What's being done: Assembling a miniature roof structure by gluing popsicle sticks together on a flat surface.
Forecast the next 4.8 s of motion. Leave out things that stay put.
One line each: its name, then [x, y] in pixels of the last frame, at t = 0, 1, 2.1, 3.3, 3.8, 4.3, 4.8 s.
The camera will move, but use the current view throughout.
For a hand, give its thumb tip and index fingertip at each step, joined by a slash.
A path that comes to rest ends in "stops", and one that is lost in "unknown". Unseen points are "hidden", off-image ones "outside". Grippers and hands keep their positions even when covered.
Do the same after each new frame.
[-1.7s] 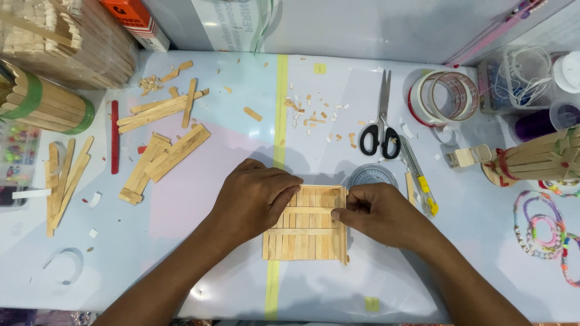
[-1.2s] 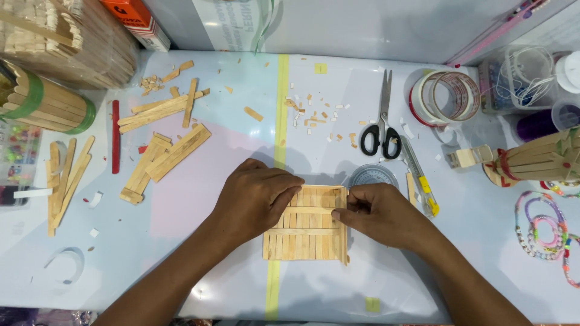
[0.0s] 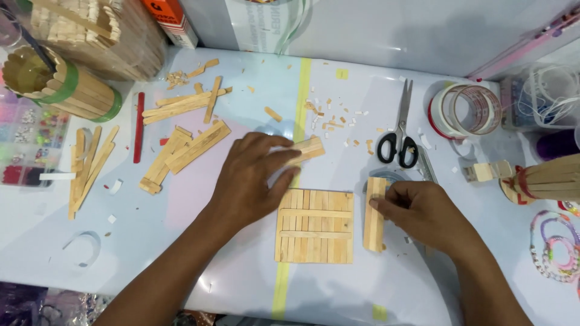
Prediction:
square popsicle-stick panel: [314, 226] [325, 215] [327, 206] [327, 199] [291, 177] [292, 176] [310, 195]
narrow popsicle-stick strip with end tabs: [374, 215] [378, 216] [378, 216] [378, 216] [378, 216] [376, 213] [402, 175]
left hand: [291, 168]/[297, 157] [275, 149]/[287, 160] [293, 186]/[299, 166] [288, 178]/[294, 161] [263, 143]/[266, 131] [265, 147]/[269, 144] [293, 164]/[299, 161]
right hand: [381, 204]/[389, 219] [364, 191]/[357, 185] [374, 181]/[373, 164] [380, 186]/[381, 163] [387, 173]/[388, 158] [368, 208]/[385, 196] [390, 164]/[381, 176]

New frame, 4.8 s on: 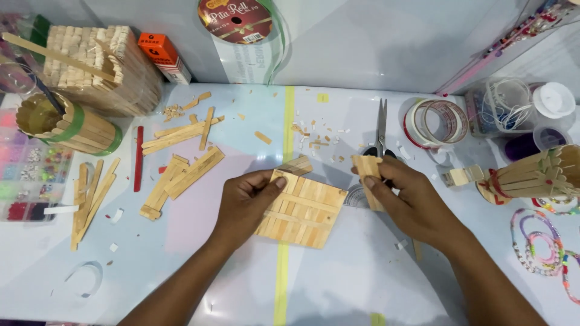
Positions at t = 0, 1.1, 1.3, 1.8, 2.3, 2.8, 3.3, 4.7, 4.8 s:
square popsicle-stick panel: [301, 209] [296, 218] [297, 217] [296, 216] [295, 216] [294, 216] [293, 216] stops
narrow popsicle-stick strip with end tabs: [372, 181] [295, 185] [300, 182] [304, 182] [304, 182] [302, 185] [299, 185] [297, 182] [294, 183]
right hand: [369, 174]/[363, 186] [310, 185]/[301, 188] [313, 184]/[309, 194] [312, 185]/[312, 193] [312, 186]/[312, 193] [311, 189]/[310, 195] [311, 191]/[305, 189] [303, 188]/[296, 186] [304, 189]/[297, 186]

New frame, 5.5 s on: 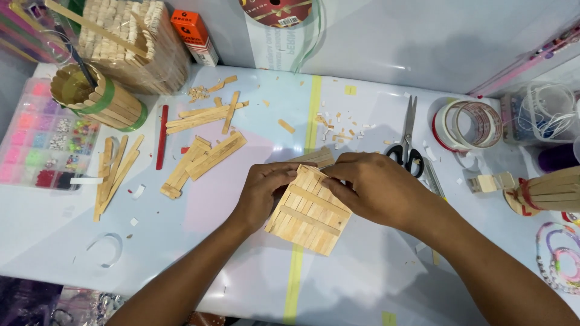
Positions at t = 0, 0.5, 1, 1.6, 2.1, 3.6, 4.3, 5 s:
square popsicle-stick panel: [310, 210] [310, 210] [309, 209] [309, 209] [311, 210] [315, 229] [312, 210] [266, 188]
narrow popsicle-stick strip with end tabs: [321, 175] [321, 173] [321, 173] [323, 174] [328, 181] [418, 192] [405, 187] [331, 206]
left hand: [298, 172]/[316, 168] [300, 175]/[318, 166] [300, 178]/[315, 165] [301, 175]/[315, 164] [300, 176]/[313, 163] [332, 206]/[356, 219] [326, 242]/[336, 223] [281, 221]/[290, 198]
right hand: [331, 181]/[323, 179] [327, 181]/[320, 178] [330, 181]/[324, 178] [333, 182]/[325, 177] [333, 195]/[327, 171] [425, 195]/[424, 183] [410, 191]/[413, 186] [343, 209]/[344, 201]

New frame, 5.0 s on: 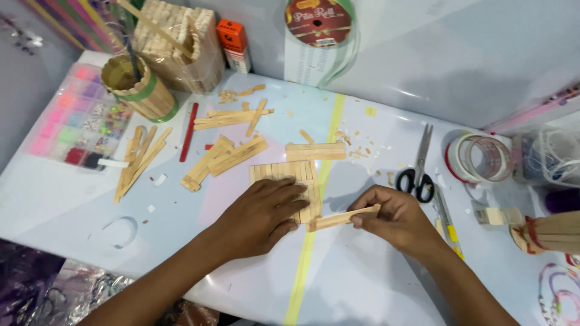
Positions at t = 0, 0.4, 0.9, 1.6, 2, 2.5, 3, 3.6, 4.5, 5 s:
square popsicle-stick panel: [285, 192] [268, 191] [284, 180] [274, 167] stops
narrow popsicle-stick strip with end tabs: [344, 217] [290, 208] [302, 201] [288, 188] [285, 194] [281, 195] stops
left hand: [295, 225]/[306, 205] [249, 223]/[255, 199] [261, 214]/[267, 189] [243, 205]/[258, 184] [239, 207]/[255, 184] [242, 204]/[251, 192] [250, 202]/[251, 194] [252, 202]/[252, 194] [242, 205]/[252, 192] [248, 202]/[253, 195]
right hand: [356, 221]/[358, 213] [300, 211]/[300, 204] [314, 205]/[316, 199] [303, 188]/[302, 183] [296, 194]/[296, 190] [294, 194]/[293, 191] [312, 189]/[303, 183] [312, 192]/[307, 188] [311, 194]/[309, 192] [310, 194]/[308, 194]

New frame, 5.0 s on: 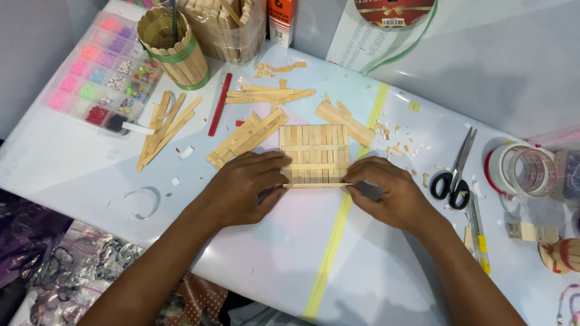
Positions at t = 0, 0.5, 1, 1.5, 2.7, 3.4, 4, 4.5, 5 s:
left hand: [283, 188]/[289, 181] [284, 192]/[298, 170] [282, 180]/[290, 182] [281, 179]/[288, 177] [302, 187]/[302, 184] [303, 186]/[302, 183] [299, 188]/[301, 183] [287, 180]/[293, 175] [288, 183]/[293, 181]
right hand: [349, 188]/[347, 187] [349, 188]/[347, 186] [349, 188]/[346, 186] [350, 188]/[347, 185] [370, 179]/[357, 175] [357, 188]/[350, 182] [353, 188]/[347, 184] stops

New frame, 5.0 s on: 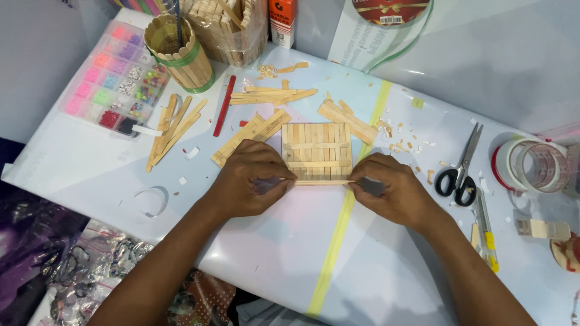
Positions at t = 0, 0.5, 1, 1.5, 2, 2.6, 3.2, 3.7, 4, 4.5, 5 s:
square popsicle-stick panel: [316, 154] [320, 150] [324, 150] [324, 154] [321, 156] [321, 155] [332, 193] [364, 179] [381, 196] [381, 201] [378, 201]
narrow popsicle-stick strip with end tabs: [322, 182] [317, 180] [315, 179] [320, 192] [326, 193] [346, 236] stops
left hand: [290, 181]/[294, 179] [294, 184]/[298, 179] [295, 185]/[301, 179] [300, 198]/[305, 197] [302, 198]/[301, 201] [325, 212]/[328, 202] [362, 185]/[365, 178] [382, 138]/[385, 141] [393, 159]/[399, 157] [394, 171]/[397, 165] [389, 167]/[392, 161]
right hand: [353, 187]/[350, 184] [364, 177]/[351, 175] [366, 176]/[355, 175] [366, 178]/[355, 176] [360, 178]/[350, 180] [350, 194]/[346, 184] [379, 185]/[372, 186] [401, 160]/[409, 150] [404, 162]/[410, 154] [404, 164]/[407, 160] [407, 164]/[405, 159]

